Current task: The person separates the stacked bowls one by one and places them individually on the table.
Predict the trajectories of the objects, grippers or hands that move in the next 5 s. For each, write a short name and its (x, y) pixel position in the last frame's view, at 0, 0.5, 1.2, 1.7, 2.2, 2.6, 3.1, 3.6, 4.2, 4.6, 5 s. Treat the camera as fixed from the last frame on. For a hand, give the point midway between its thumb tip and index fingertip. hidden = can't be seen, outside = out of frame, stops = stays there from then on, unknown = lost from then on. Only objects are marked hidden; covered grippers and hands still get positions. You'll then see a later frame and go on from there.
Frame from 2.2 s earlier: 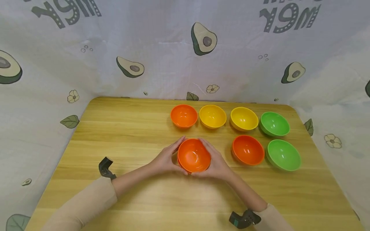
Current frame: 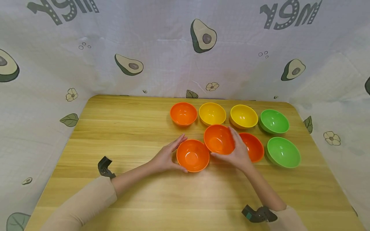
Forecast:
orange plastic bowl: (193, 156) (192, 156) (192, 156) (191, 156) (191, 156) (191, 156) (191, 156) (191, 156) (191, 156) (190, 155) (185, 147)

